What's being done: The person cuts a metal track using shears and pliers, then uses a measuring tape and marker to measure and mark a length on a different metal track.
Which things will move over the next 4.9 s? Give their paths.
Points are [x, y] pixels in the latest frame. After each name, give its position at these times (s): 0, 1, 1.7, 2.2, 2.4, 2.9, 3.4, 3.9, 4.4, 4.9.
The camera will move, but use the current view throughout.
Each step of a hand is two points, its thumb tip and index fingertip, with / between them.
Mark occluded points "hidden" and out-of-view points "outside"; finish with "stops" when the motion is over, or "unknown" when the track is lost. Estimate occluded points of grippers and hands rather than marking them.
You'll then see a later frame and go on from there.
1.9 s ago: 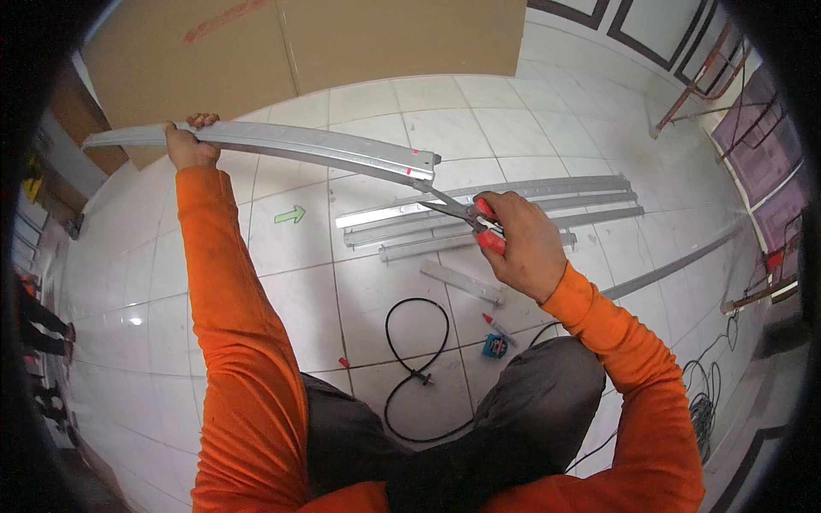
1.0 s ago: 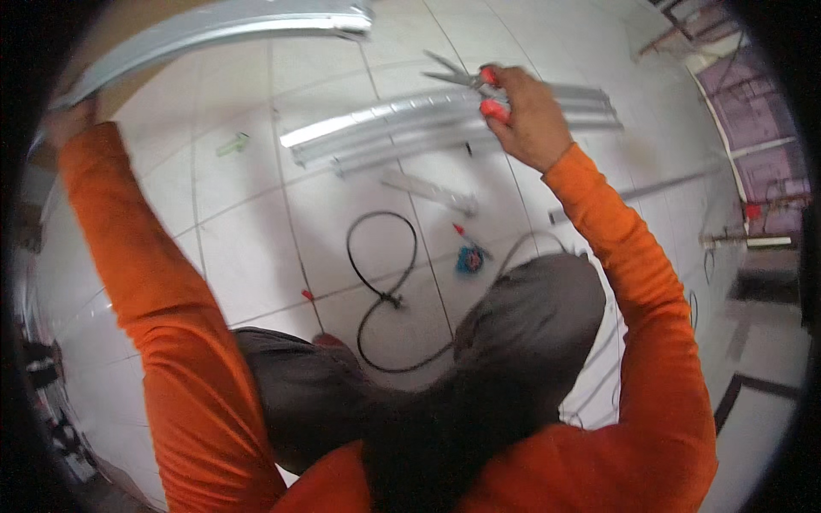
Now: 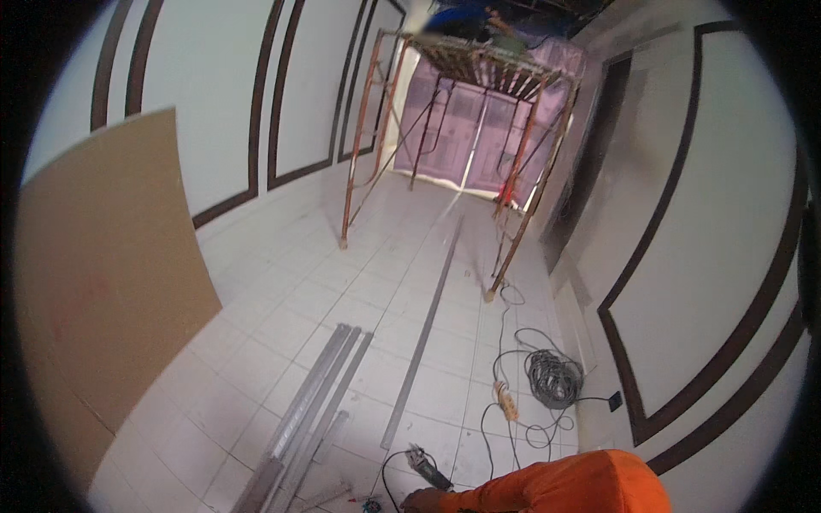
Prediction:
long silver metal track: hidden outside [502, 249] [451, 149] [432, 197] [482, 248] [705, 283] [785, 349] hidden hidden
right hand: [412, 507]/[406, 496] [628, 109]/[622, 101] [619, 57]/[616, 55] [563, 39]/[563, 44] [536, 29]/[538, 35] [470, 32]/[481, 33] [453, 79]/[449, 84] [460, 287]/[453, 288] [498, 437]/[479, 448] outside

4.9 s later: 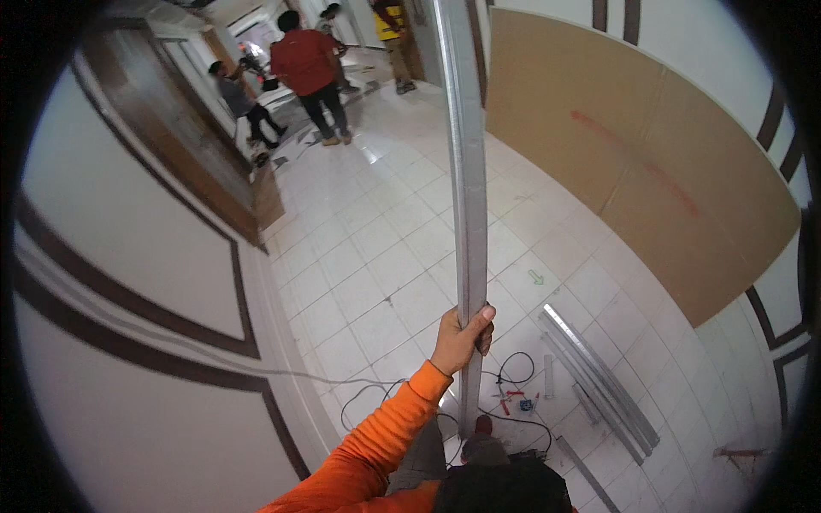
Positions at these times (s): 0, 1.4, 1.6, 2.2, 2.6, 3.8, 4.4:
long silver metal track: [471, 231] [508, 287] [499, 280] [485, 267] [485, 267] [487, 275] [477, 279]
rusty pincer pliers with red grips: hidden [511, 393] [502, 384] [493, 371] [499, 372] [501, 370] [492, 377]
left hand: [491, 306]/[488, 321] [504, 247]/[505, 248] [491, 238]/[493, 238] [470, 226]/[468, 230] [476, 230]/[476, 234] [472, 231]/[486, 234] [445, 228]/[457, 243]
right hand: [518, 439]/[521, 431] [501, 405]/[510, 388] [495, 398]/[499, 384] [486, 383]/[489, 374] [493, 389]/[496, 377] [497, 384]/[500, 372] [486, 390]/[488, 379]

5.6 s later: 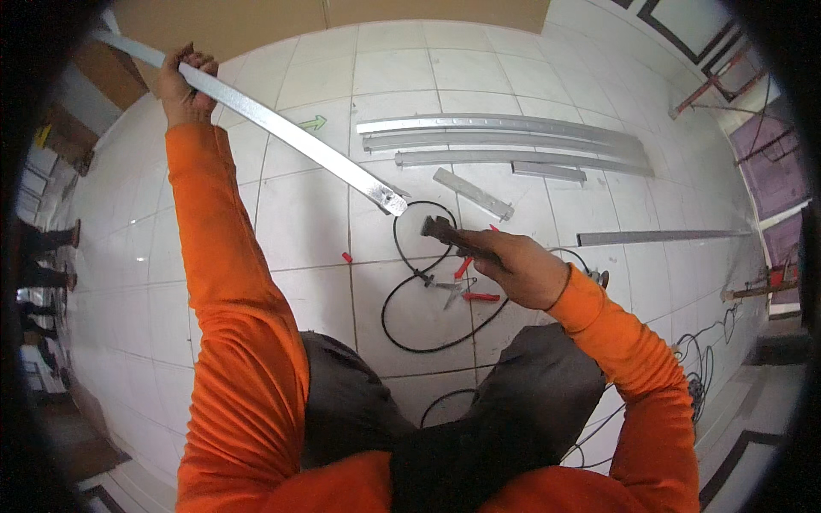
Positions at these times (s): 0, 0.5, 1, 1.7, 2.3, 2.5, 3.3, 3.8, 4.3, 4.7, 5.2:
long silver metal track: [250, 110] [265, 104] [303, 119] [321, 139] [336, 143] [347, 147] [360, 134] [308, 101] [312, 57] [300, 54] [297, 60]
rusty pincer pliers with red grips: [457, 239] [439, 251] [438, 266] [432, 266] [407, 281] [405, 290] [429, 306] [478, 239] [414, 94] [384, 51] [392, 56]
left hand: [190, 44]/[188, 54] [175, 22]/[178, 26] outside/[229, 2] [255, 8]/[253, 15] outside/[312, 4] outside [386, 17]/[390, 26] [312, 32]/[319, 31] [278, 50]/[293, 46] [263, 49]/[276, 40] [256, 35]/[276, 33]
right hand: [479, 261]/[458, 233] [476, 273]/[443, 243] [474, 272]/[439, 256] [456, 280]/[421, 260] [419, 295]/[417, 287] [420, 305]/[429, 305] [451, 330]/[441, 335] [493, 271]/[422, 280] [394, 147]/[386, 104] [377, 87]/[379, 59] [369, 94]/[393, 95]

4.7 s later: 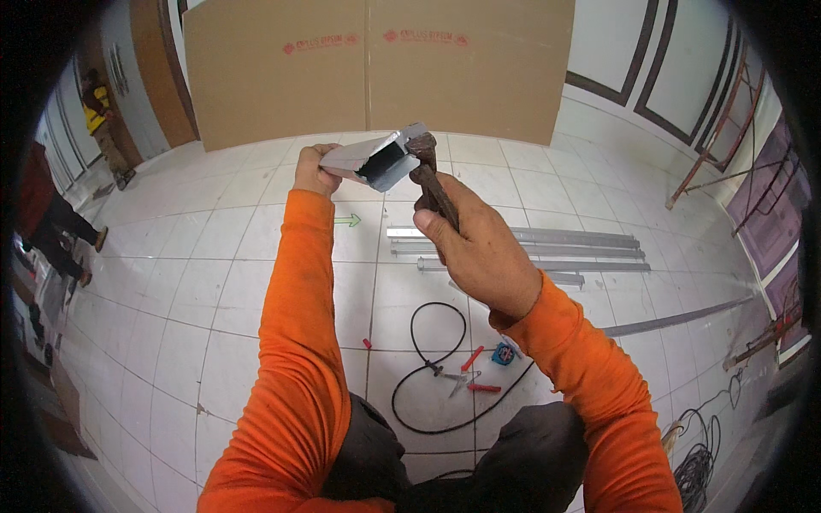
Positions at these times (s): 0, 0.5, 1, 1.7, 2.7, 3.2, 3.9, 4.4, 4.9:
long silver metal track: [357, 160] [359, 169] [378, 142] [343, 140] [369, 141] [362, 138] [370, 130] [366, 134] [393, 131]
rusty pincer pliers with red grips: [434, 189] [436, 194] [504, 215] [514, 221] [532, 221] [524, 204] [538, 198] [548, 211] [583, 204]
left hand: [328, 149]/[340, 143] [330, 139]/[345, 141] [309, 133]/[324, 134] [262, 127]/[264, 133] [300, 125]/[301, 128] [279, 118]/[284, 124] [290, 113]/[293, 120] [292, 118]/[294, 122] [316, 114]/[322, 123]
right hand: [429, 213]/[429, 192] [423, 218]/[436, 218] [481, 193]/[465, 203] [511, 222]/[461, 209] [528, 227]/[473, 228] [469, 227]/[470, 254] [498, 194]/[468, 204] [520, 195]/[462, 200] [538, 179]/[514, 215]

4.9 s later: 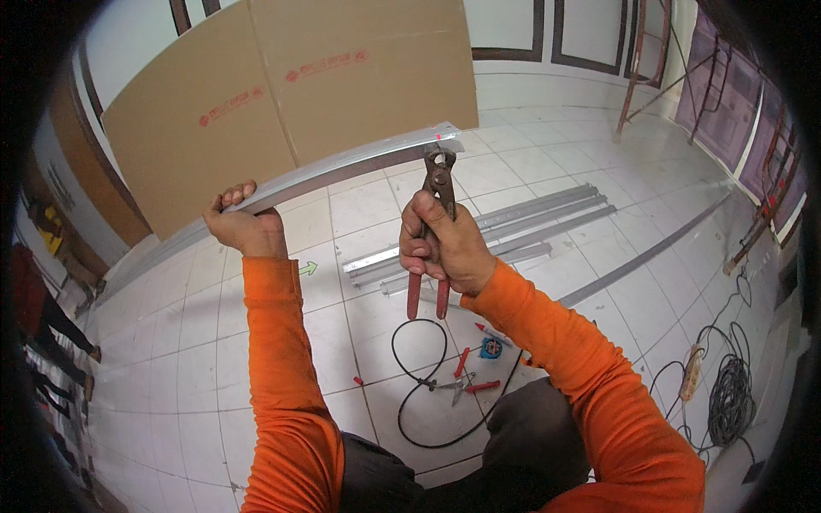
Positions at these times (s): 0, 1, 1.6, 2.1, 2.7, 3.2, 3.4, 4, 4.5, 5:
long silver metal track: [289, 186] [260, 194] [233, 237] [255, 251] [302, 299] [304, 279] [303, 285] [361, 259] [287, 322] [302, 338]
red-handled metal shears: [464, 381] [464, 381] [464, 381] [464, 381] [466, 379] [432, 258] [427, 256] [451, 242] [400, 299] [391, 309]
rusty pincer pliers with red grips: [435, 215] [425, 235] [475, 412] [478, 441] stops
left hand: [216, 198]/[223, 205] [186, 225]/[194, 217] [216, 239]/[215, 232] [224, 273]/[236, 263] [273, 292]/[280, 295] [255, 288]/[267, 282] [249, 296]/[270, 289] [372, 285]/[361, 264] [296, 313]/[277, 298] [312, 329]/[293, 316]
right hand: [424, 186]/[417, 230] [413, 222]/[402, 223] [500, 424]/[502, 416] [478, 394]/[464, 371] [479, 394]/[470, 375] [416, 267]/[408, 270] [405, 274]/[397, 270] [435, 257]/[422, 244] [389, 339]/[377, 335] [386, 350]/[379, 345]

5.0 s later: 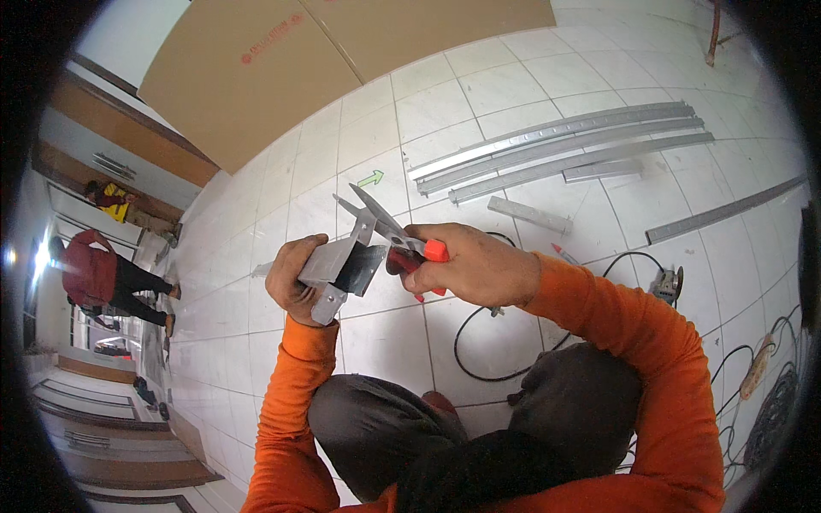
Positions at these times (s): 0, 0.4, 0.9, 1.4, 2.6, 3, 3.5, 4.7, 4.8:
long silver metal track: [327, 263] [326, 263] [326, 269] [326, 274] [373, 280] [375, 299] [354, 305] [363, 312] [372, 301]
red-handled metal shears: [400, 239] [399, 244] [414, 249] [412, 263] [462, 228] [445, 258] [421, 274] [444, 260] [444, 264]
left hand: [340, 252]/[316, 240] [339, 254]/[314, 239] [334, 255]/[322, 250] [338, 278]/[325, 258] [377, 293]/[373, 265] [373, 312]/[373, 279] [377, 307]/[354, 280] [373, 317]/[364, 286] [374, 316]/[377, 278]
right hand: [411, 283]/[409, 274] [403, 280]/[411, 279] [395, 282]/[421, 299] [415, 305]/[412, 291] [458, 258]/[452, 252] [456, 295]/[441, 282] [443, 314]/[425, 293] [445, 294]/[440, 281] [450, 293]/[442, 279]

